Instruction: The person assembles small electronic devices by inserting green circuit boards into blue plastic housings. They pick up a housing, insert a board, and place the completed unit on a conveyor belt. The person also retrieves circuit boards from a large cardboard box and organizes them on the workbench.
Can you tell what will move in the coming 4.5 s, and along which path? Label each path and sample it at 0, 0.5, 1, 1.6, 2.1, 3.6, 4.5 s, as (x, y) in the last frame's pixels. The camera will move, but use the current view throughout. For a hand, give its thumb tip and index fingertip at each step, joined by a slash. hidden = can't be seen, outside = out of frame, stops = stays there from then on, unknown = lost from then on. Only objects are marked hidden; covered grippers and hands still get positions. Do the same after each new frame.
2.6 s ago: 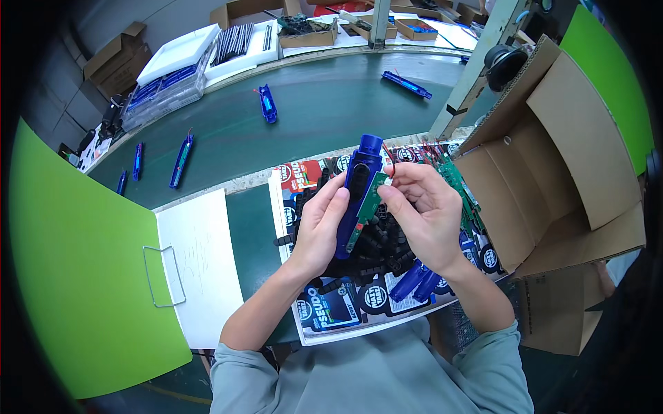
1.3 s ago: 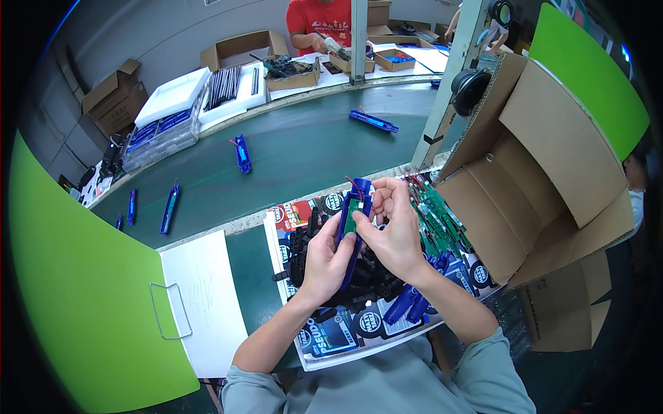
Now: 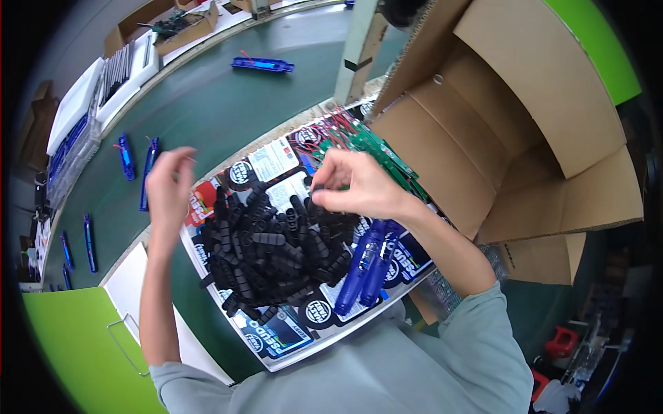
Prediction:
blue plastic housing: (357, 267) (364, 244) (269, 216) (271, 207) (274, 213) (243, 233) (270, 248)
green circuit board with wires: hidden hidden hidden hidden hidden (374, 185) (248, 280)
black button strip: (315, 197) (398, 175) (367, 184) (266, 217) (272, 213) (244, 222) (278, 220)
left hand: (187, 165)/(191, 150) (366, 270)/(353, 264) (292, 236)/(270, 201) (274, 231)/(271, 204) (269, 231)/(271, 212) (244, 231)/(251, 218) (277, 232)/(289, 208)
right hand: (317, 200)/(317, 183) (403, 166)/(392, 150) (380, 174)/(376, 159) (276, 213)/(277, 193) (286, 218)/(293, 193) (372, 176)/(375, 160) (305, 175)/(289, 157)

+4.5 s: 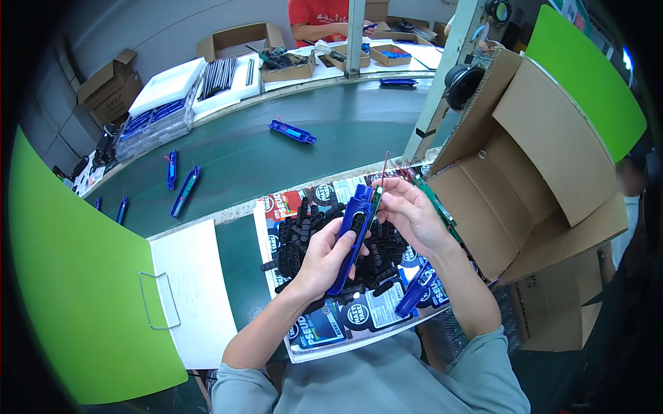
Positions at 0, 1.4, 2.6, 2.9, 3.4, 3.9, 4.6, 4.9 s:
blue plastic housing: (350, 238) (350, 229) (237, 182) (212, 176) (207, 173) (178, 196) stops
blue plastic housing: (416, 289) (416, 289) (416, 289) (416, 289) (416, 289) (416, 289) (421, 280) (428, 264)
green circuit board with wires: (374, 209) (352, 234) (239, 174) (212, 171) (196, 182) (179, 193) stops
black button strip: (356, 225) (350, 213) hidden hidden hidden hidden hidden hidden
black button strip: hidden hidden hidden hidden (383, 222) (443, 220) (451, 247) (456, 255)
left hand: (355, 231)/(365, 219) (339, 220)/(349, 201) (240, 180)/(234, 165) (206, 179)/(204, 172) (215, 173)/(215, 164) (383, 203)/(382, 197) (416, 274)/(404, 266) (420, 260)/(417, 253)
right hand: (385, 195)/(375, 183) (367, 223)/(362, 208) (409, 218)/(410, 209) (387, 229)/(377, 220) (394, 227)/(391, 221) (452, 222)/(452, 214) (458, 245)/(459, 237) (464, 252)/(466, 244)

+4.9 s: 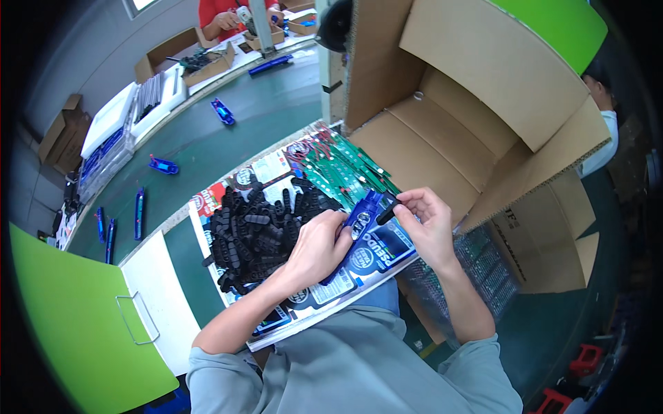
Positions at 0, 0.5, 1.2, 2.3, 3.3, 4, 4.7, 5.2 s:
blue plastic housing: (353, 230) (300, 208) (267, 180) (203, 201) (197, 204) (196, 211) (191, 213) (176, 182)
green circuit board with wires: hidden hidden hidden (314, 165) (203, 209) (207, 214) (220, 198) (193, 171)
black button strip: (387, 213) (295, 203) (266, 182) (210, 192) (215, 190) (219, 192) hidden hidden
left hand: (347, 226)/(344, 219) (285, 214)/(295, 200) (262, 194)/(260, 179) (207, 195)/(216, 191) (201, 200)/(216, 178) (207, 202)/(221, 180) (225, 211)/(224, 184) (191, 176)/(193, 164)
right hand: (396, 209)/(398, 198) (306, 198)/(308, 190) (285, 167)/(293, 151) (320, 153)/(322, 140) (218, 193)/(214, 175) (216, 197)/(214, 184) (221, 195)/(228, 163) (288, 200)/(286, 192)

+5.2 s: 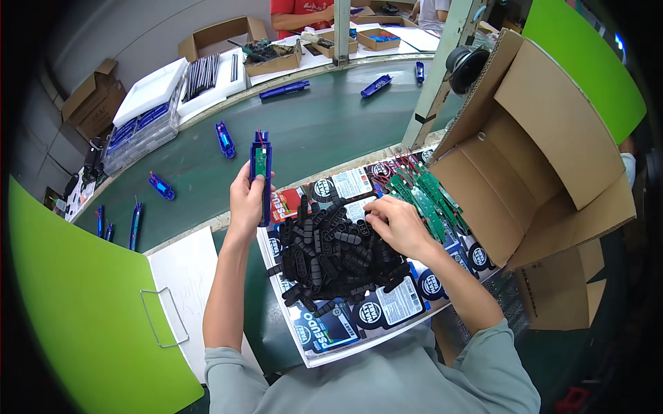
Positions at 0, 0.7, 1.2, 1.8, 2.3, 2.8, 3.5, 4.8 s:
blue plastic housing: (260, 178) (252, 148) (237, 159) (220, 174) stops
blue plastic housing: (284, 90) (284, 90) (280, 97) (332, 161) (332, 178) (333, 174) (334, 185) (344, 195)
green circuit board with wires: (260, 169) hidden hidden (221, 172) stops
black button strip: hidden (338, 204) (339, 214) (366, 176) (354, 179) (337, 176) (335, 179) (351, 183)
left hand: (262, 174)/(264, 162) (247, 154)/(244, 141) (271, 113)/(265, 107) (337, 185)/(324, 159) (333, 194)/(332, 171) (338, 194)/(339, 177) (336, 191)/(338, 170) (339, 189)/(349, 170)
right hand: (371, 219)/(369, 210) (338, 209)/(339, 200) (337, 219)/(340, 209) (360, 176)/(362, 166) (363, 173)/(362, 163) (345, 178)/(353, 159) (399, 203)/(397, 193) (387, 187)/(387, 166)

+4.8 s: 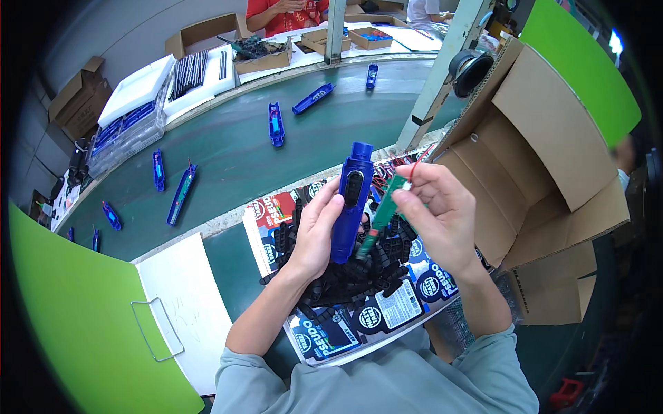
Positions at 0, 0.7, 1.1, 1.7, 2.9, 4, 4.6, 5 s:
blue plastic housing: (351, 203) (353, 203) (353, 204) (355, 209) (307, 133) (257, 155) stops
blue plastic housing: (312, 98) (312, 98) (312, 98) (312, 98) (312, 98) (295, 73) (453, 152) (482, 177)
green circuit board with wires: (382, 212) (357, 211) (355, 211) (354, 213) (308, 128) (260, 153) stops
black button strip: hidden hidden hidden hidden (385, 206) (381, 190) (380, 180) (382, 191)
left hand: (343, 195)/(350, 174) (340, 195)/(350, 173) (341, 196)/(351, 174) (341, 201)/(351, 179) (298, 139)/(295, 126) (266, 114)/(255, 100) (376, 206)/(374, 185) (368, 200)/(368, 188)
right hand: (395, 195)/(396, 174) (370, 197)/(371, 179) (369, 200)/(369, 181) (364, 199)/(367, 181) (382, 206)/(382, 196) (389, 187)/(390, 179) (389, 179)/(395, 172) (390, 184)/(421, 151)

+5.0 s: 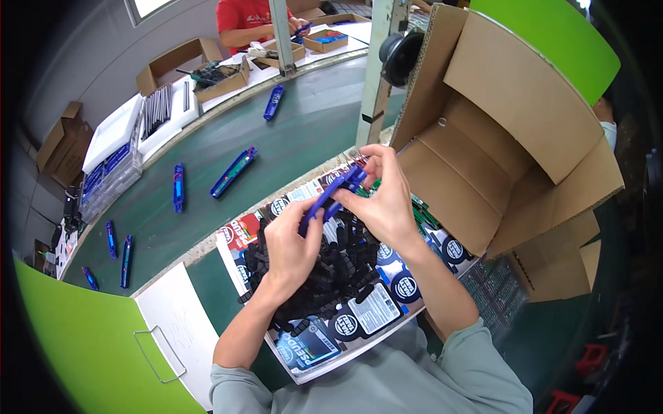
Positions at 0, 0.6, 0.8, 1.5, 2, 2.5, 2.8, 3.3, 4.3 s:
blue plastic housing: (329, 199) (268, 214) (279, 210) (315, 243) (277, 242) (279, 239) (287, 240) (295, 236) (246, 181)
green circuit board with wires: hidden hidden (391, 194) (401, 228) (282, 250) (286, 245) (290, 243) (301, 226) (249, 179)
black button strip: (330, 202) (272, 210) (277, 208) (305, 225) (301, 214) (300, 213) (304, 214) hidden hidden
left hand: (319, 212)/(317, 200) (270, 223)/(272, 211) (274, 222)/(277, 214) (303, 243)/(305, 227) (284, 233)/(300, 213) (283, 233)/(299, 212) (292, 236)/(304, 213) (304, 244)/(306, 217) (240, 177)/(238, 171)
right hand: (336, 193)/(365, 153) (385, 210)/(387, 205) (389, 207)/(392, 200) (405, 191)/(405, 170) (310, 227)/(306, 205) (310, 226)/(307, 207) (313, 226)/(309, 205) (310, 218)/(327, 178) (345, 219)/(339, 216)

